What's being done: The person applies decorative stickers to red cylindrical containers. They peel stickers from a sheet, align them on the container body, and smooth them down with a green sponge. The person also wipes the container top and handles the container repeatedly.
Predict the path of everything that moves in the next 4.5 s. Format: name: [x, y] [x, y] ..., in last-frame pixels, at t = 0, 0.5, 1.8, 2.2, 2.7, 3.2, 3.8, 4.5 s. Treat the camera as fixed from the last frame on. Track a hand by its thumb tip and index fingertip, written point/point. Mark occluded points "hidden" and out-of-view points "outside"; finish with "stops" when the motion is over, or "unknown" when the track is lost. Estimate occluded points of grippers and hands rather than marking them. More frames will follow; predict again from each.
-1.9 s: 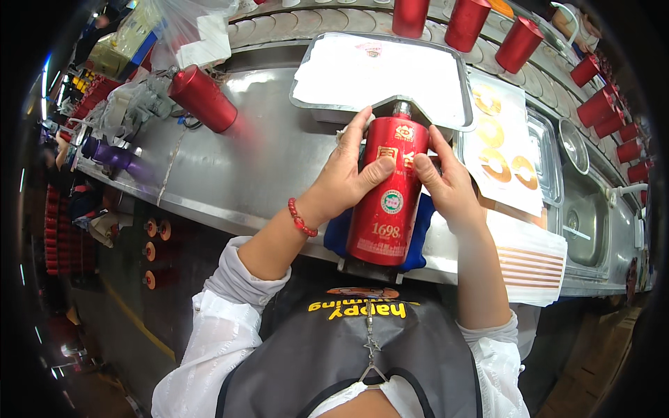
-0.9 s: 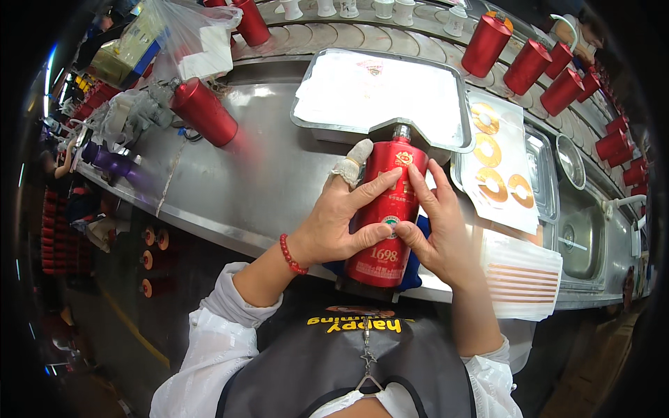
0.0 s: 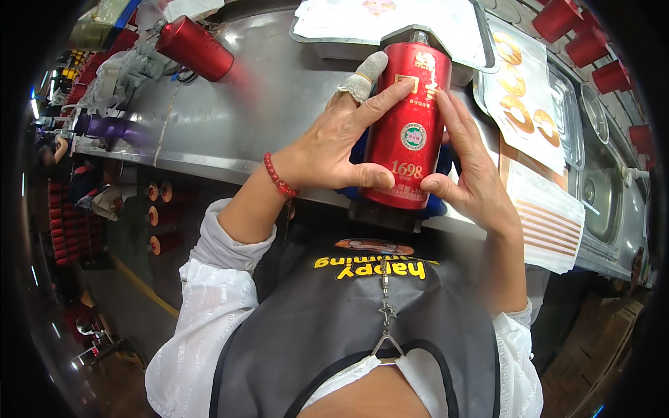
dark green mottled scraper pad: hidden hidden hidden hidden hidden [358, 88] [358, 88] [395, 88]
green scraper pad: hidden hidden hidden hidden hidden hidden [432, 71] [442, 108]
right hand: [417, 188]/[439, 95] [418, 208]/[440, 93] [418, 152]/[426, 92] [415, 168]/[424, 105] [418, 179]/[440, 110] [411, 196]/[451, 103] [434, 94]/[438, 78] [446, 94]/[452, 90]

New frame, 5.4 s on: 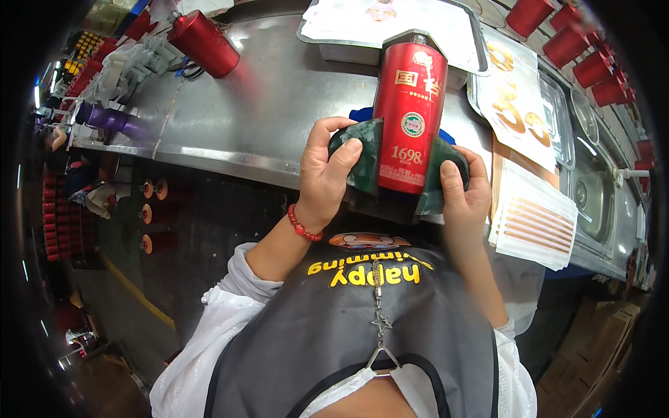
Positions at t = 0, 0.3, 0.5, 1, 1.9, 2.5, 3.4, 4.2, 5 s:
red bottle with gold lettering: [409, 113] [409, 113] [409, 113] [409, 113] [409, 113] [399, 114] [394, 113] [408, 115] [408, 115]
dark green mottled scraper pad: [360, 153] [350, 134] hidden hidden hidden hidden hidden [344, 117] [344, 117]
green scraper pad: [439, 175] [443, 165] [439, 168] [439, 169] [451, 125] hidden hidden hidden hidden
gold strip sticker: hidden hidden hidden hidden hidden hidden hidden [418, 204] [398, 184]
left hand: [353, 143]/[354, 125] [351, 122]/[345, 97] [391, 78]/[385, 34] [416, 80]/[447, 49] [389, 127]/[403, 82] [384, 184]/[360, 111] [373, 175]/[347, 109] [410, 209]/[400, 188] [364, 165]/[365, 181]
right hand: [447, 161]/[451, 150] [444, 154]/[451, 141] [439, 150]/[441, 141] [436, 155]/[440, 145] [447, 112]/[450, 104] [544, 223]/[539, 205] [522, 242]/[528, 234] [426, 211]/[442, 205] [420, 186]/[434, 193]

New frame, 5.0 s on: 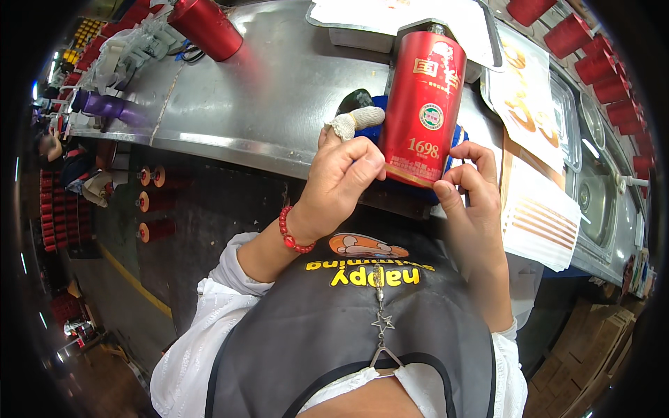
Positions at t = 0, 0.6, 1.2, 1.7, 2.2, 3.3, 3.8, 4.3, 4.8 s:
left hand: [377, 157]/[375, 173] [377, 164]/[373, 173] [379, 170]/[370, 167] [380, 169]/[370, 168] [379, 169]/[370, 170] [379, 164]/[373, 168] [381, 164]/[374, 167] [361, 167]/[362, 151] [368, 188]/[379, 163]

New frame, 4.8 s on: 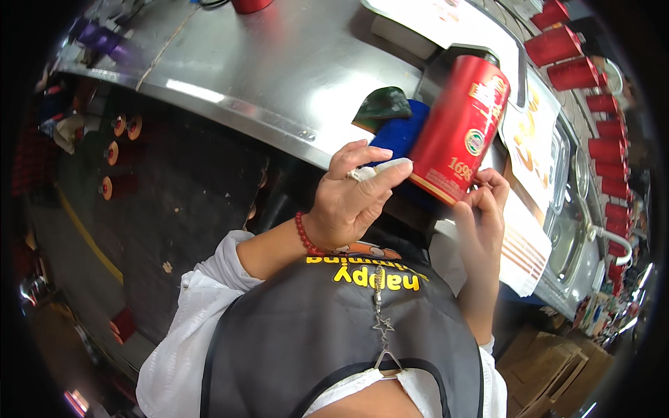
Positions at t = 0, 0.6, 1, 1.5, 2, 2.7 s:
gold strip sticker: [433, 189] [437, 195] [440, 199] [450, 206] stops
left hand: [385, 190]/[406, 170] [428, 207]/[459, 204] [405, 193]/[431, 179] [429, 202]/[466, 198] [419, 215]/[428, 223] [405, 202]/[425, 216]
right hand: [454, 202]/[462, 210] [448, 211]/[455, 211] [456, 218]/[464, 220] [465, 219]/[467, 223] [473, 222]/[473, 229] [472, 221]/[473, 230]

